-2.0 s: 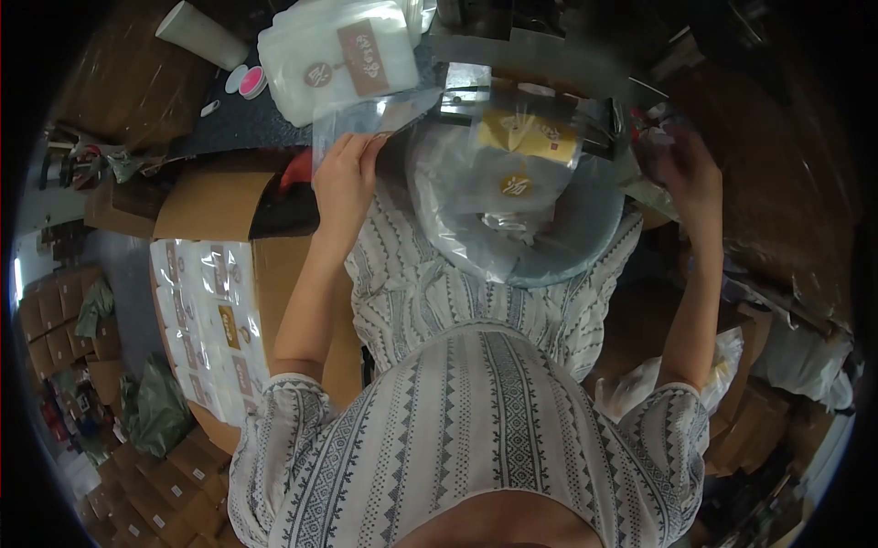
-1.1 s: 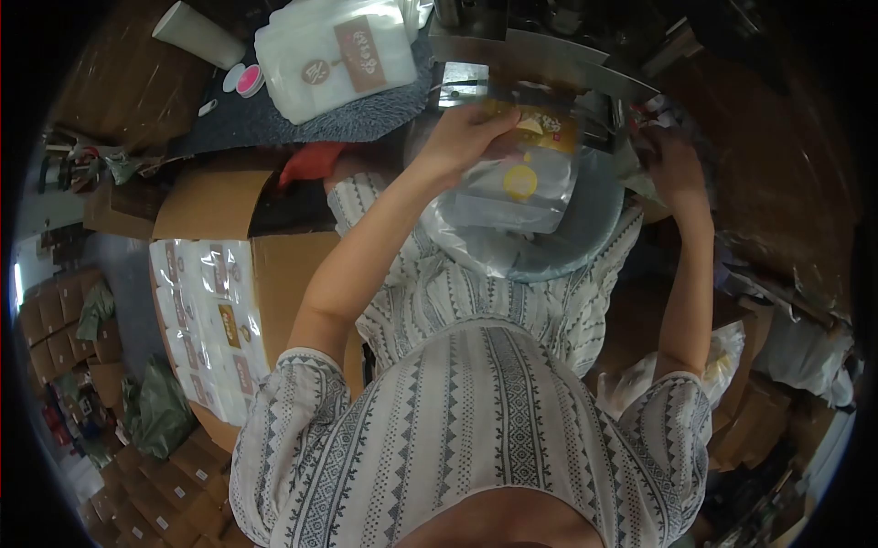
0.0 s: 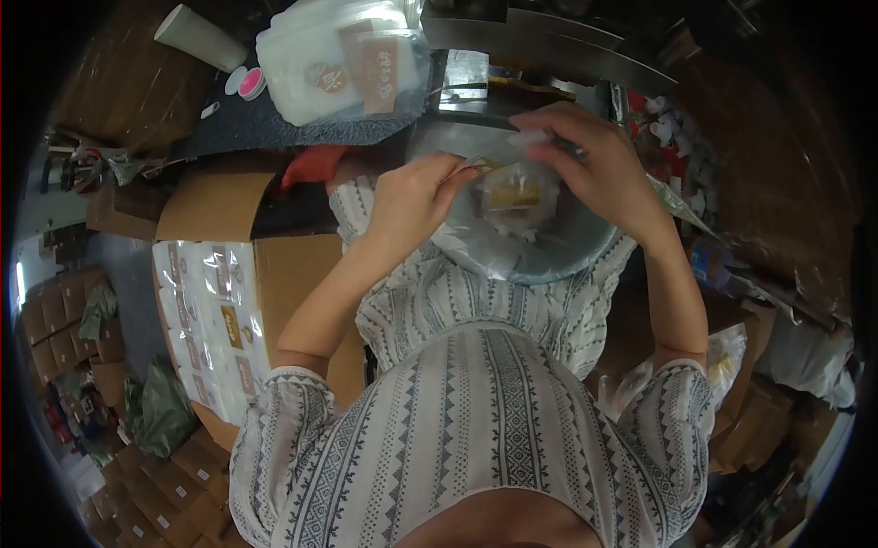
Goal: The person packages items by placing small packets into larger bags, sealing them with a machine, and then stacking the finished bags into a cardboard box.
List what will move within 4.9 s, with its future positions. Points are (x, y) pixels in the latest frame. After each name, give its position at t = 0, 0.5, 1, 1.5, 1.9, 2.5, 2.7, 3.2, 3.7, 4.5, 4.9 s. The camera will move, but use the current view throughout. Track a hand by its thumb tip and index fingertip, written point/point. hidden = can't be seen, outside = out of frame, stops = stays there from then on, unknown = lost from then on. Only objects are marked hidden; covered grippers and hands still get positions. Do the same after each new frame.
clear pouch with gold label: (494, 162) (515, 166) (514, 158) hidden hidden hidden hidden hidden hidden hidden hidden
clear pouch with gold label: (359, 75) (359, 75) (395, 141) (519, 175) (521, 151) (521, 151) (521, 151) hidden hidden hidden hidden
clear pouch with gold label: hidden hidden (342, 66) (342, 66) (340, 63) (430, 144) (496, 172) (517, 161) (517, 161) hidden hidden
clear pouch with gold label: hidden hidden hidden hidden hidden (360, 86) (360, 86) (360, 86) (407, 141) (523, 154) (523, 154)
clear pouch with gold label: hidden hidden hidden hidden hidden hidden hidden hidden (349, 73) (349, 73) (358, 119)
white plastic spout: hidden hidden (550, 136) (538, 89) hidden hidden hidden hidden hidden hidden hidden
left hand: (463, 170)/(459, 163) (508, 121)/(509, 132) (389, 151)/(388, 143) (516, 139)/(517, 141) (426, 87)/(396, 66) (415, 159)/(416, 153) (482, 178)/(479, 173) (478, 106)/(473, 106) (397, 157)/(393, 151) (467, 103)/(460, 99) (371, 149)/(366, 132)
right hand: (537, 150)/(524, 115) (653, 132)/(653, 118) (559, 151)/(556, 123) (587, 138)/(589, 110) (662, 144)/(665, 127) (546, 158)/(549, 128) (537, 153)/(535, 121) (663, 152)/(660, 128) (561, 148)/(568, 133) (640, 114)/(637, 94) (653, 146)/(657, 137)

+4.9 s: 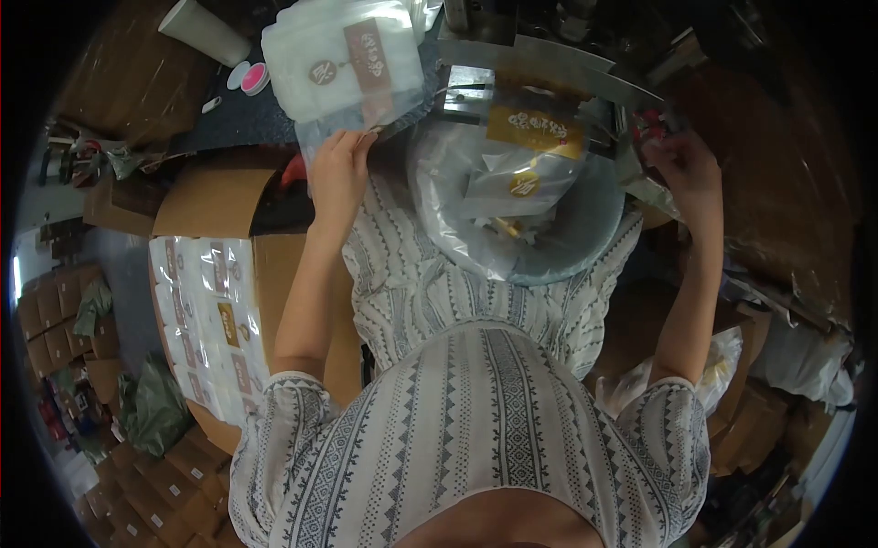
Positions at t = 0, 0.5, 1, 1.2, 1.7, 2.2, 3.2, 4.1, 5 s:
clear pouch with gold label: (364, 115) (501, 159) (524, 167) (525, 160) (525, 160) hidden hidden hidden hidden
clear pouch with gold label: hidden (347, 63) (347, 63) (350, 68) (378, 122) (497, 173) (525, 163) hidden hidden
clear pouch with gold label: hidden hidden hidden hidden (353, 65) (353, 65) (371, 107) (525, 172) (523, 172)
clear pouch with gold label: hidden hidden hidden hidden hidden hidden hidden (353, 64) (443, 143)
white plastic spout: hidden (538, 137) (539, 118) (539, 111) (540, 93) hidden hidden hidden hidden
white plastic spout: hidden hidden hidden hidden hidden hidden (656, 137) (547, 88) (541, 91)
left hand: (375, 146)/(370, 129) (479, 174)/(474, 167) (501, 110)/(497, 119) (419, 105)/(388, 70) (380, 146)/(385, 131) (477, 174)/(475, 167) (394, 134)/(384, 117) (523, 136)/(522, 145) (435, 161)/(435, 153)
right hand: (655, 150)/(659, 141) (542, 145)/(553, 132) (666, 155)/(675, 143) (663, 158)/(670, 140) (663, 154)/(673, 140) (538, 174)/(534, 139) (663, 148)/(668, 141) (609, 137)/(617, 115) (556, 151)/(553, 125)

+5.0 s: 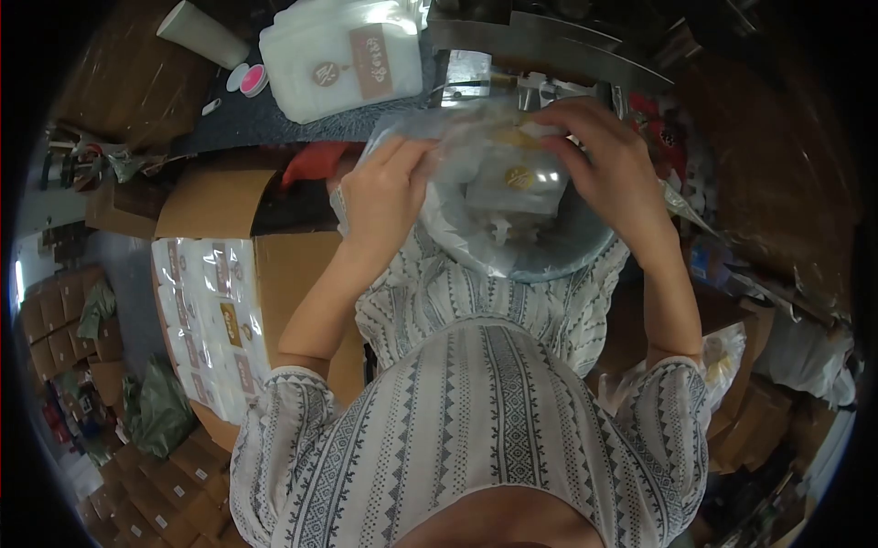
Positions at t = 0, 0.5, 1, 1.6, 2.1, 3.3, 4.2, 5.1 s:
clear pouch with gold label: (439, 140) (521, 158) (523, 152) (523, 152) hidden hidden hidden hidden
clear pouch with gold label: (350, 66) (350, 66) (370, 94) (438, 145) (514, 180) (513, 196) hidden hidden
clear pouch with gold label: hidden hidden hidden (363, 84) (363, 84) (391, 128) (521, 164) (519, 202)
clear pouch with gold label: hidden hidden hidden hidden hidden (350, 69) (350, 69) (508, 172)
white plastic spout: hidden hidden hidden (536, 133) (539, 100) hidden hidden hidden
left hand: (431, 158)/(431, 150) (519, 111)/(520, 128) (401, 126)/(387, 105) (429, 161)/(430, 152) (504, 156)/(502, 159) (401, 145)/(401, 138) (514, 118)/(510, 124) (486, 178)/(484, 172)
right hand: (552, 145)/(548, 118) (629, 123)/(638, 105) (646, 131)/(647, 117) (543, 144)/(545, 120) (576, 127)/(582, 109) (641, 135)/(638, 116) (649, 135)/(646, 122) (547, 146)/(537, 116)

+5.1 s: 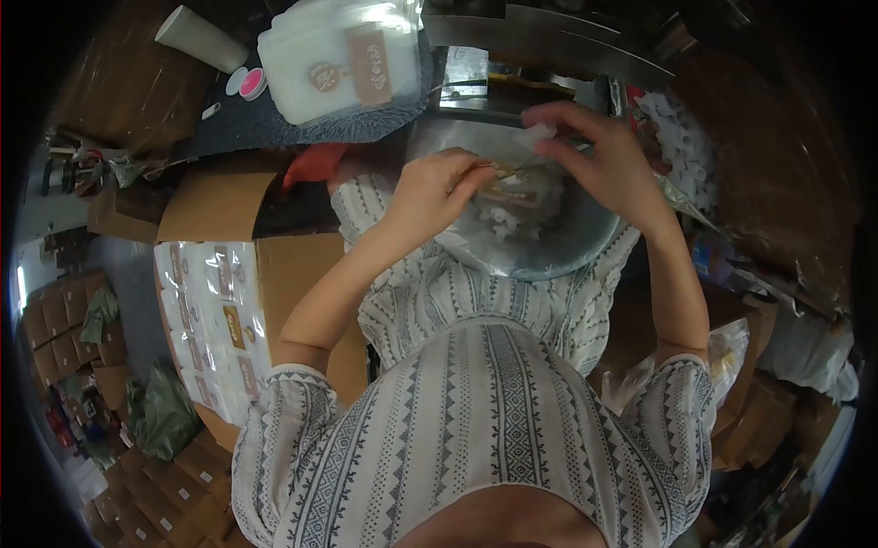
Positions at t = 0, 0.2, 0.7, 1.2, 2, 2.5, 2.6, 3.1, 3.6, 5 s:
clear pouch with gold label: (508, 170) (520, 163) (523, 148) (523, 148) hidden hidden hidden hidden hidden hidden
clear pouch with gold label: (348, 68) (348, 68) (368, 94) (453, 140) (521, 153) (521, 153) hidden hidden hidden hidden
clear pouch with gold label: hidden hidden hidden (345, 66) (344, 66) (402, 144) (447, 141) (521, 164) (523, 152) hidden
clear pouch with gold label: hidden hidden hidden hidden hidden (361, 79) (361, 79) (361, 79) (368, 102) (508, 181)
white plastic spout: (540, 134) (535, 80) hidden hidden hidden hidden hidden hidden hidden hidden
white plastic spout: hidden hidden hidden hidden hidden (553, 133) (521, 138) (532, 80) hidden hidden
left hand: (485, 176)/(483, 171) (513, 123)/(516, 131) (409, 128)/(393, 96) (445, 161)/(446, 156) (448, 92)/(426, 72) (408, 152)/(407, 146) (424, 161)/(422, 154) (514, 120)/(512, 138) (396, 136)/(387, 107) (506, 165)/(496, 171)
right hand: (545, 142)/(535, 113) (600, 129)/(602, 105) (654, 138)/(654, 125) (537, 151)/(542, 119) (658, 157)/(653, 138) (555, 147)/(560, 119) (530, 153)/(531, 121) (599, 132)/(601, 109) (649, 133)/(652, 117) (568, 125)/(566, 101)

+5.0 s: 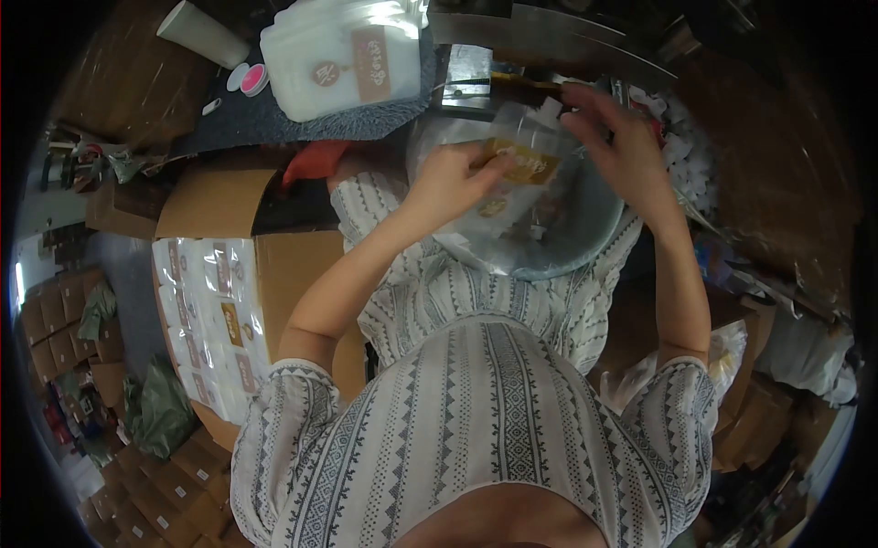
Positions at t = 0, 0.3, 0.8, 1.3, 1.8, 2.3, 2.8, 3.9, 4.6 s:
clear pouch with gold label: (510, 178) (522, 160) (525, 151) (525, 151) hidden hidden hidden hidden hidden
clear pouch with gold label: (350, 66) (350, 66) (367, 108) (440, 122) (516, 178) (521, 152) (521, 152) hidden hidden
clear pouch with gold label: hidden hidden hidden (352, 68) (352, 68) (351, 66) (409, 139) (524, 147) hidden
clear pouch with gold label: hidden hidden hidden hidden hidden hidden (351, 67) (359, 71) (511, 168)
white plastic spout: hidden hidden hidden (583, 128) (549, 108) hidden hidden hidden hidden
left hand: (508, 162)/(498, 168) (520, 111)/(521, 126) (389, 135)/(379, 114) (429, 153)/(428, 145) (516, 163)/(509, 168) (419, 95)/(397, 71) (412, 150)/(412, 142) (414, 100)/(393, 85) (498, 170)/(495, 164)
right hand: (571, 122)/(569, 99) (643, 112)/(644, 98) (644, 125)/(649, 108) (594, 143)/(595, 116) (579, 135)/(583, 104) (654, 143)/(650, 127) (526, 142)/(524, 120) (657, 153)/(650, 129) (552, 136)/(548, 109)

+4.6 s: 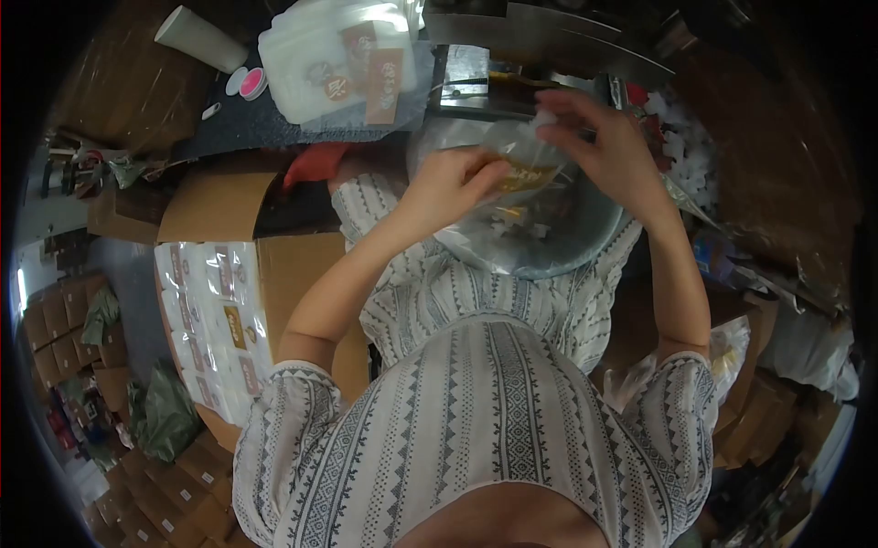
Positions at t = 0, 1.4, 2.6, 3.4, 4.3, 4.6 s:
clear pouch with gold label: (510, 167) (503, 205) hidden hidden hidden hidden
clear pouch with gold label: (362, 86) (485, 156) (519, 160) hidden hidden hidden
clear pouch with gold label: hidden (345, 63) (405, 137) (525, 149) hidden hidden
clear pouch with gold label: hidden hidden (364, 77) (360, 77) (522, 171) (521, 156)
left hand: (498, 170)/(495, 163) (467, 168)/(468, 158) (413, 150)/(412, 142) (428, 91)/(409, 75) (514, 136)/(510, 147) (485, 93)/(480, 98)
right hand: (550, 134)/(546, 107) (525, 145)/(523, 121) (545, 138)/(537, 116) (640, 114)/(635, 97) (584, 128)/(582, 105) (645, 119)/(642, 100)

